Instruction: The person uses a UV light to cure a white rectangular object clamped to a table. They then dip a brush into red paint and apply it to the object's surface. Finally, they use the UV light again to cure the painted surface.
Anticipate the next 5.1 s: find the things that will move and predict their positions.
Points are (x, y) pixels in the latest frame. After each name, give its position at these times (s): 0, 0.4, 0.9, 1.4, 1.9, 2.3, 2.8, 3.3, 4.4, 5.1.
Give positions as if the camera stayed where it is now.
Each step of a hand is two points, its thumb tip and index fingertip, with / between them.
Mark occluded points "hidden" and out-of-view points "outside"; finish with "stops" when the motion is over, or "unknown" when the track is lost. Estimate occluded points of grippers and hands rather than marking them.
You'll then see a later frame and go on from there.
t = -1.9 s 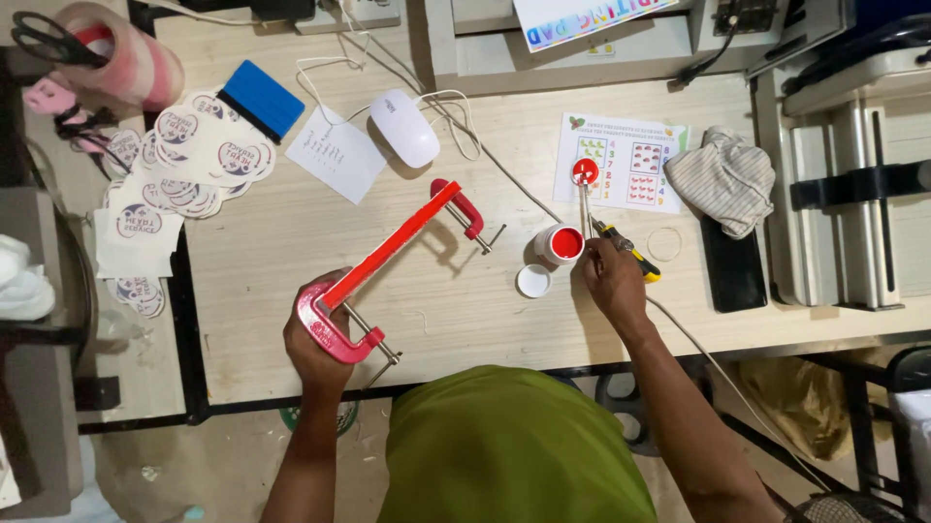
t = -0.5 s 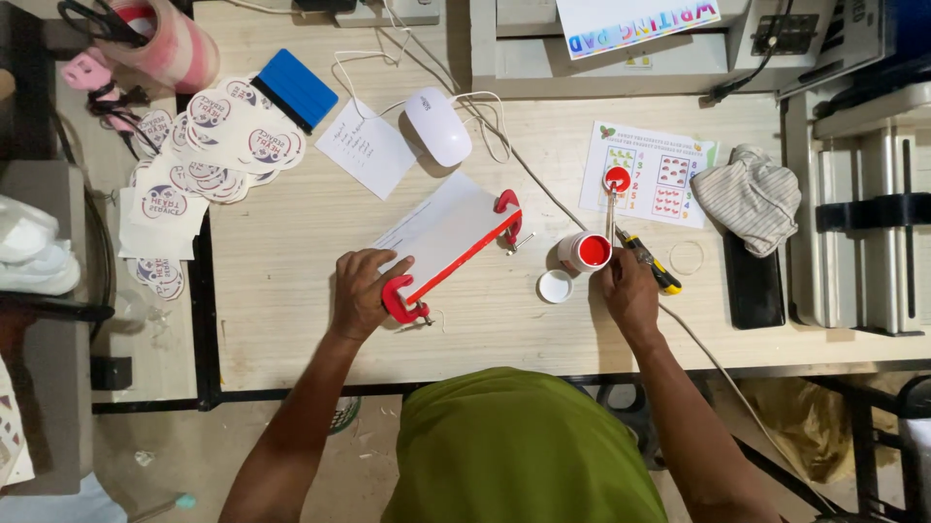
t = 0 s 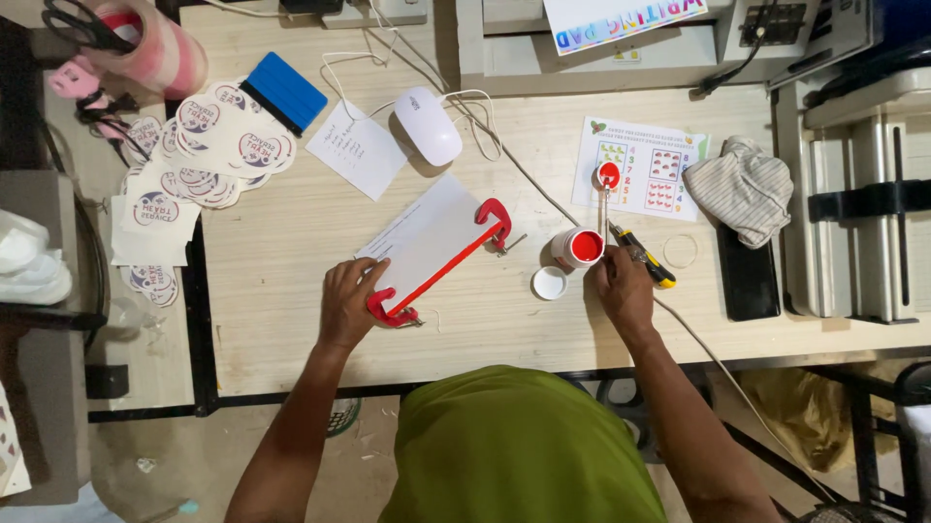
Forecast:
white paper stack with red edge and two red C-clamps: (426, 248) (422, 243) (422, 243) (422, 243) (422, 243) (422, 243) (422, 243) (412, 248) (426, 254) (415, 277)
long thin wooden paintbrush: (605, 227) (607, 226) (605, 228) (608, 230) (655, 209) (692, 237) (681, 256) (622, 250) (646, 251) (634, 253)
left hand: (385, 291)/(385, 261) (329, 271)/(332, 237) (566, 200)/(573, 197) (588, 187)/(587, 196) (579, 143)/(577, 140) (347, 241)/(347, 231) (366, 303)/(348, 263) (369, 301)/(364, 262) (389, 295)/(380, 265) (359, 309)/(351, 298)
right hand: (601, 262)/(605, 250) (602, 264)/(606, 250) (601, 262)/(610, 246) (606, 261)/(614, 245) (658, 245)/(645, 227) (710, 245)/(712, 239) (678, 257)/(679, 247) (615, 251)/(621, 244) (673, 249)/(661, 255) (660, 248)/(649, 257)

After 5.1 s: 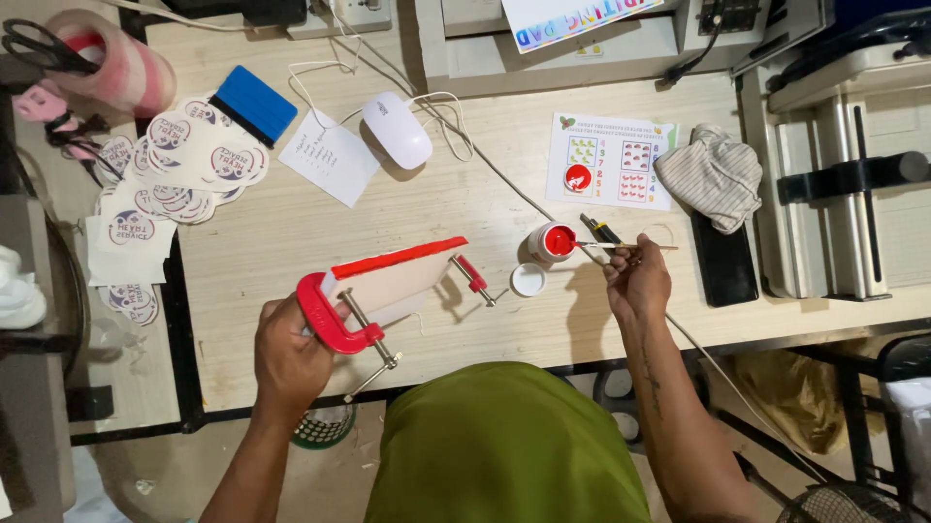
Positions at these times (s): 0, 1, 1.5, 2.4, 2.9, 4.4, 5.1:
white paper stack with red edge and two red C-clamps: (399, 276) (424, 274) (430, 286) (439, 270) (439, 250) stops
long thin wooden paintbrush: (621, 244) (638, 241) (575, 269) (560, 257) (551, 240) (546, 238) (571, 222)
left hand: (346, 311)/(339, 301) (378, 326)/(365, 306) (406, 364)/(387, 325) (415, 354)/(392, 309) (410, 319)/(393, 288) stops
right hand: (646, 238)/(635, 247) (675, 240)/(656, 236) (594, 264)/(579, 259) (572, 252)/(562, 247) (560, 231)/(550, 231) (556, 232)/(546, 230) (585, 211)/(579, 214)

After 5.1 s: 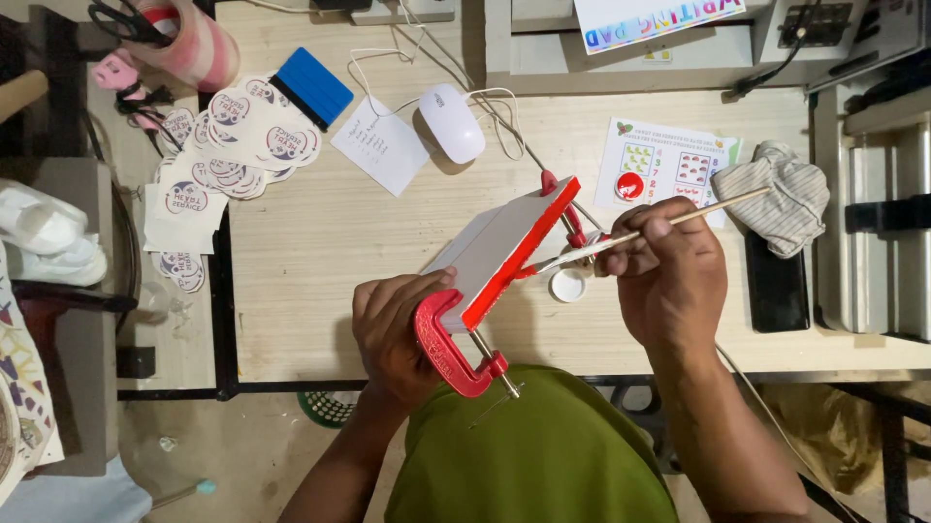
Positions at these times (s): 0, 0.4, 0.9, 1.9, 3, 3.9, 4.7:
white paper stack with red edge and two red C-clamps: (503, 251) (506, 252) (507, 254) (461, 255) stops
long thin wooden paintbrush: (642, 232) (623, 240) (636, 236) (655, 252) (706, 264) (695, 253) (681, 251)
left hand: (464, 321)/(447, 282) (466, 327)/(449, 280) (470, 332)/(450, 284) (424, 314)/(407, 292) stops
right hand: (658, 223)/(650, 225) (628, 228)/(626, 238) (645, 217)/(643, 230) (638, 245)/(653, 248) (693, 257)/(696, 255) (700, 250)/(691, 248) (702, 248)/(686, 251)

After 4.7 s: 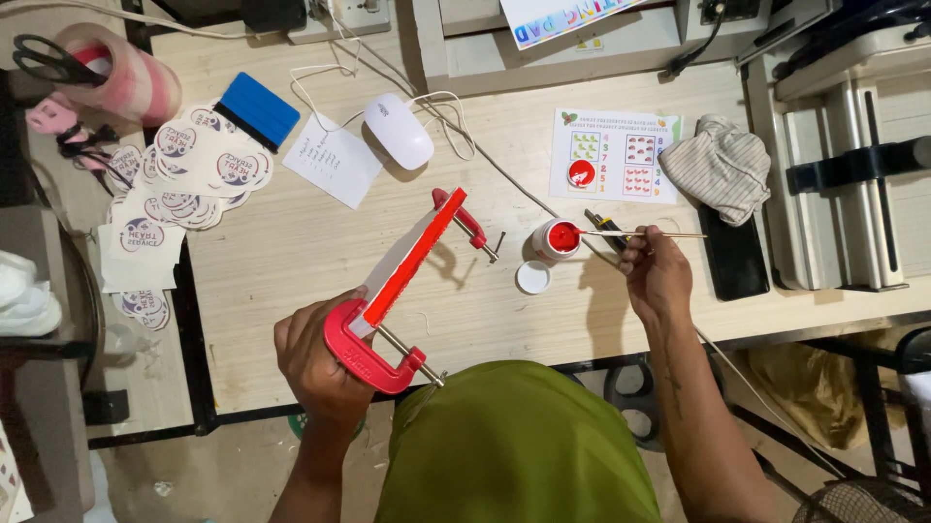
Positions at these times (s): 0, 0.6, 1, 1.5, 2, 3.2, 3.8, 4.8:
white paper stack with red edge and two red C-clamps: (409, 257) (412, 255) (413, 257) (429, 265) (437, 269) (438, 264) stops
long thin wooden paintbrush: (636, 234) (655, 236) (649, 232) (629, 223) (551, 229) (539, 231) (560, 204) (539, 233)
left hand: (373, 317)/(358, 301) (373, 315)/(359, 299) (376, 321)/(361, 303) (394, 333)/(378, 312) (405, 340)/(384, 310) (406, 333)/(386, 307) stops
right hand: (655, 229)/(641, 233) (675, 235)/(665, 232) (672, 222)/(658, 234) (660, 206)/(646, 217) (558, 211)/(555, 222) (542, 215)/(543, 225) (567, 190)/(565, 198) (548, 214)/(549, 222)

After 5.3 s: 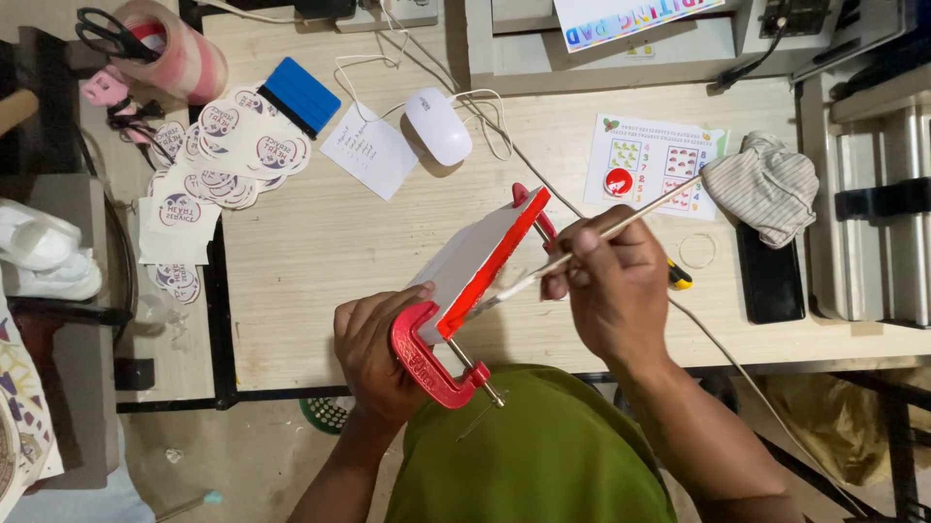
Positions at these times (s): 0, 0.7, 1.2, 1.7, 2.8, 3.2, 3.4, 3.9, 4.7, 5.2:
long thin wooden paintbrush: (585, 247) (604, 227) (597, 233) (584, 241) (616, 202) (606, 210) (599, 209) (609, 194) (591, 211) (612, 200)
right hand: (586, 235)/(585, 243) (612, 210)/(613, 219) (605, 215)/(604, 221) (593, 226)/(590, 234) (630, 186)/(626, 194) (628, 199)/(613, 203) (609, 199)/(596, 204) (619, 185)/(608, 190) (599, 203)/(591, 203) (622, 190)/(616, 194)

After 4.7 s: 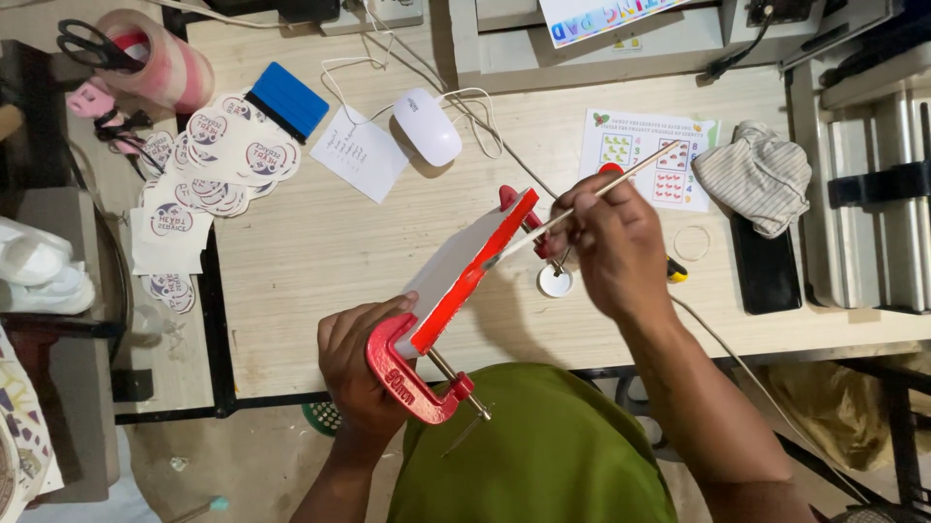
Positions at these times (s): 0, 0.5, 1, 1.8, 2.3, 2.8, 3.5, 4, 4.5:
white paper stack with red edge and two red C-clamps: (464, 269) (463, 269) (463, 271) (461, 271) (462, 272) (441, 263) (440, 270) stops
long thin wooden paintbrush: (577, 206) (599, 194) (610, 183) (598, 189) (606, 174) (681, 200) (674, 227) (665, 238) (658, 243)
left hand: (422, 341)/(407, 311) (421, 342)/(405, 313) (418, 342)/(404, 316) (419, 340)/(402, 318) (421, 344)/(402, 317) (401, 332)/(385, 311) stops
right hand: (585, 198)/(577, 198) (608, 184)/(603, 188) (622, 172)/(614, 177) (606, 171)/(600, 183) (608, 160)/(605, 173) (671, 191)/(676, 199) (669, 220)/(675, 227) (686, 232)/(674, 238) (678, 239)/(666, 245)

